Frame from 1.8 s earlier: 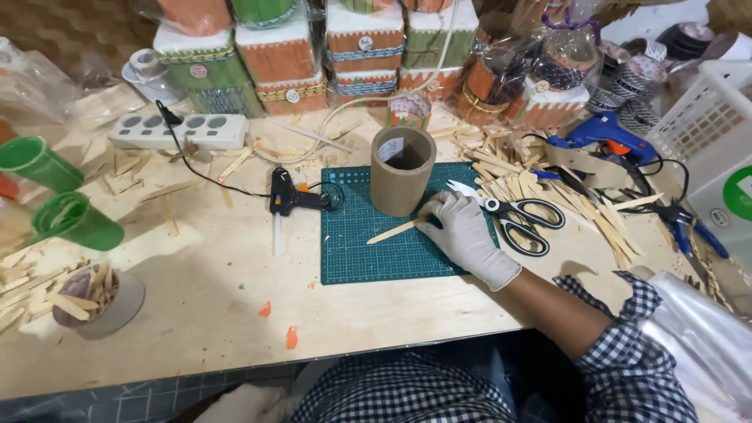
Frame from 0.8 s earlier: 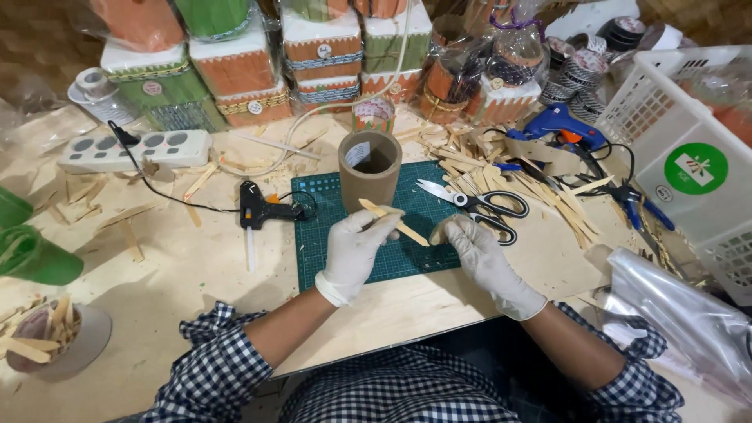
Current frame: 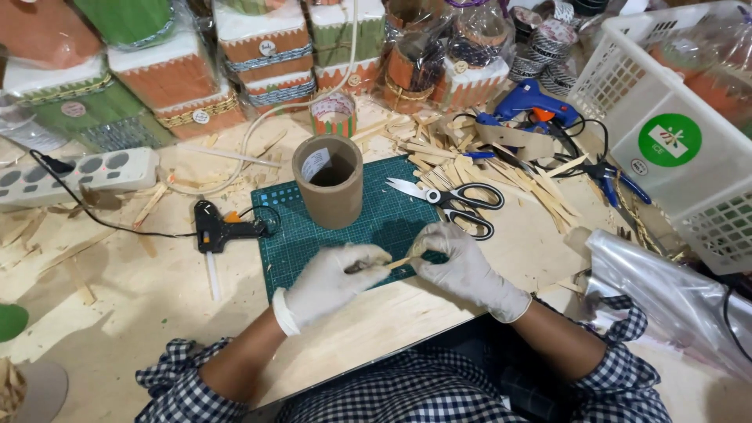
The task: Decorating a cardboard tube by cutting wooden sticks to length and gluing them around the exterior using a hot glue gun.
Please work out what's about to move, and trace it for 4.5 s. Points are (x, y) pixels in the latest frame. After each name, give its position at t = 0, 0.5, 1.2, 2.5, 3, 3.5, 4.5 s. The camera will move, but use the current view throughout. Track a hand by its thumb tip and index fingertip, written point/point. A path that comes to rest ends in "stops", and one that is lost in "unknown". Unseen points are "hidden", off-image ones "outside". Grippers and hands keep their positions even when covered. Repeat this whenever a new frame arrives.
flat wooden craft stick: (394, 266) (354, 255) (396, 202) (426, 196) (427, 197) (415, 189) (426, 206)
black and white scissors: (448, 202) (447, 199) (469, 179) (445, 233) (442, 231) (457, 219) (439, 242)
left hand: (387, 266)/(388, 258) (362, 239)/(379, 249) (399, 186)/(410, 188) (426, 196)/(436, 207) (425, 199)/(434, 208) (409, 187)/(426, 198) (425, 205)/(425, 225)
right hand: (410, 258)/(412, 254) (462, 225)/(469, 192) (460, 208)/(461, 197) (455, 273)/(428, 265) (432, 264)/(435, 268) (455, 248)/(421, 243) (423, 273)/(422, 268)

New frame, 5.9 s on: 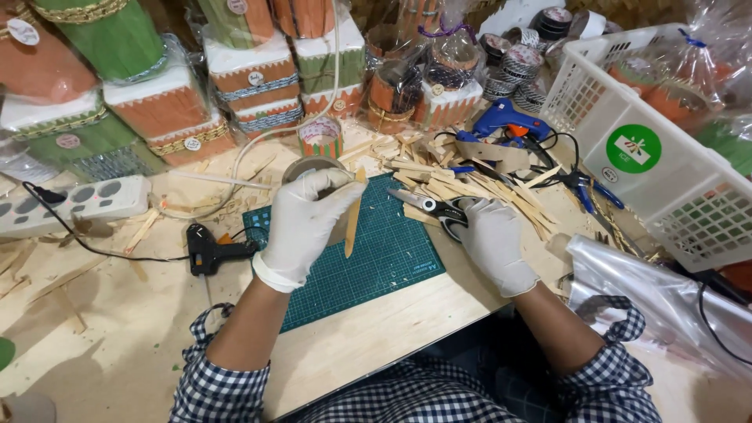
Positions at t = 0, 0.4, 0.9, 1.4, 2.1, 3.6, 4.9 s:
flat wooden craft stick: (354, 213) (359, 214) (376, 208) (353, 222) (350, 199) (303, 197) (308, 204)
brown cardboard tube: (315, 194) (315, 194) (328, 213) (333, 205) (324, 197) (305, 194) (304, 194)
left hand: (361, 180)/(358, 185) (358, 193)/(348, 186) (339, 202)/(331, 186) (324, 209)/(315, 197) (318, 193)/(308, 180) (303, 187)/(281, 178) (303, 191)/(280, 179)
right hand: (455, 231)/(467, 211) (418, 240)/(419, 222) (363, 240)/(367, 231) (358, 244)/(359, 232) (360, 222)/(363, 208) (331, 218)/(333, 207) (347, 202)/(348, 195)

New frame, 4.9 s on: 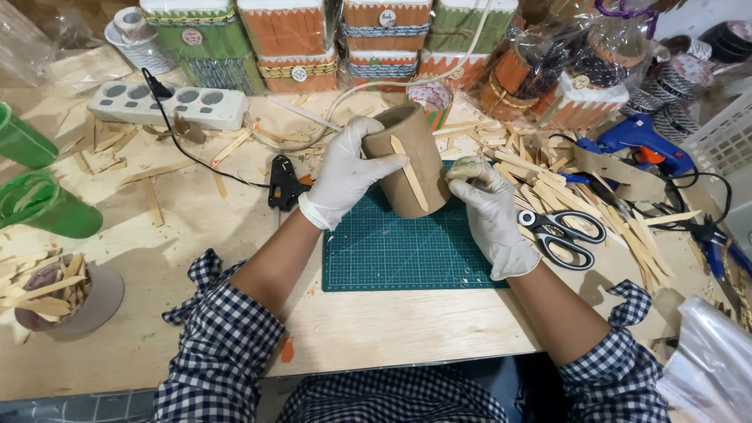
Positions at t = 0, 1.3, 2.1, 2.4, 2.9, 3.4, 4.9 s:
flat wooden craft stick: (410, 174) (424, 186) (429, 194) (429, 195) (430, 197) (432, 191) (239, 151)
left hand: (410, 158)/(389, 137) (431, 186)/(419, 167) (436, 193)/(425, 173) (436, 196)/(426, 176) (437, 195)/(428, 176) (435, 192)/(426, 171) (215, 160)/(215, 153)
right hand: (447, 183)/(451, 177) (420, 199)/(431, 197) (418, 205)/(433, 205) (418, 208)/(434, 207) (417, 208)/(432, 206) (418, 208)/(432, 206) (287, 202)/(294, 169)

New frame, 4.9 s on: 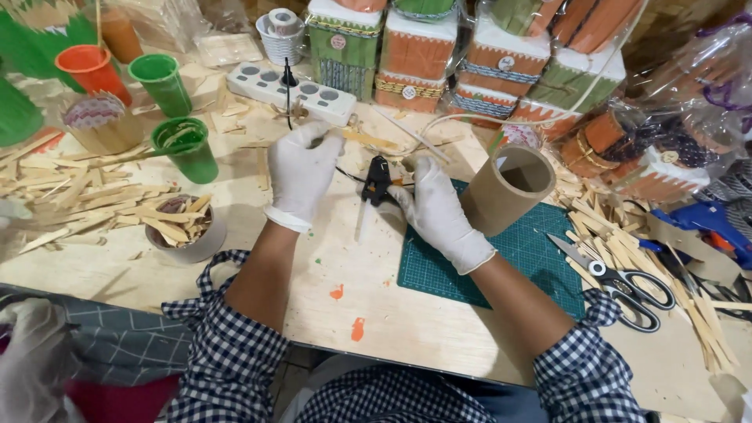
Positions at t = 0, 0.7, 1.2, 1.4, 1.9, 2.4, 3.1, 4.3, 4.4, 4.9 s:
flat wooden craft stick: (369, 140) (362, 111) (374, 132) (379, 136) (384, 137) (383, 138) (384, 138) (394, 150) (400, 157) (476, 233)
small black hot glue gun: (380, 184) (424, 145) (420, 156) (423, 154) (424, 154) (425, 154) (424, 154) (390, 176) stops
left hand: (349, 142)/(348, 136) (331, 127)/(330, 126) (355, 142)/(351, 143) (359, 147)/(352, 147) (361, 146)/(357, 147) (359, 147)/(357, 146) (362, 148)/(357, 146) (357, 155)/(359, 164) (364, 159)/(368, 168) (449, 220)/(450, 228)
right hand: (391, 194)/(406, 167) (415, 169)/(418, 154) (421, 168)/(405, 181) (425, 165)/(407, 177) (427, 166)/(411, 181) (426, 164)/(412, 183) (424, 166)/(414, 186) (418, 184)/(429, 169) (435, 189)/(450, 177) (509, 243)/(518, 240)

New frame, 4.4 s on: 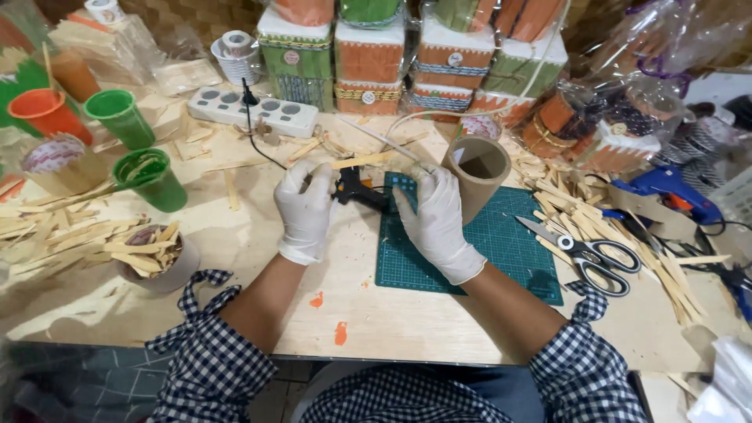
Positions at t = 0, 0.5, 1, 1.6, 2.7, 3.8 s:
flat wooden craft stick: (362, 161) (440, 224) (539, 200) (461, 163) (460, 174) (467, 174)
brown cardboard tube: (475, 177) (475, 177) (481, 186) (449, 162) (456, 161) (461, 162)
left hand: (327, 167)/(332, 175) (412, 215)/(415, 223) (477, 213)/(489, 176) (454, 173)/(451, 143) (467, 161)/(468, 142) (477, 158)/(476, 144)
right hand: (400, 187)/(411, 174) (474, 230)/(480, 225) (524, 224)/(534, 220) (468, 201)/(476, 189) (462, 205)/(471, 200) (463, 204)/(471, 198)

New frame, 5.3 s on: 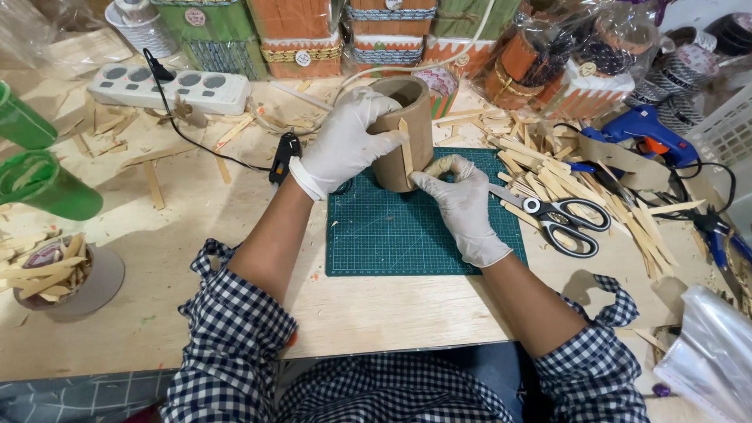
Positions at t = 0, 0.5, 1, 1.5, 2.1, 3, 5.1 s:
flat wooden craft stick: (407, 152) (409, 156) (421, 181) (419, 181) (420, 181) (418, 182) (414, 179)
brown cardboard tube: (399, 134) (401, 135) (420, 149) (418, 150) (420, 149) (418, 150) (410, 152)
left hand: (407, 133)/(408, 117) (406, 138)/(411, 121) (422, 173)/(421, 156) (423, 173)/(425, 154) (422, 172)/(425, 152) (428, 171)/(437, 156) unknown
right hand: (409, 177)/(424, 174) (416, 174)/(428, 171) (440, 165)/(462, 135) (410, 200)/(428, 196) (407, 198)/(429, 199) (415, 187)/(429, 190) (513, 140)/(478, 164)

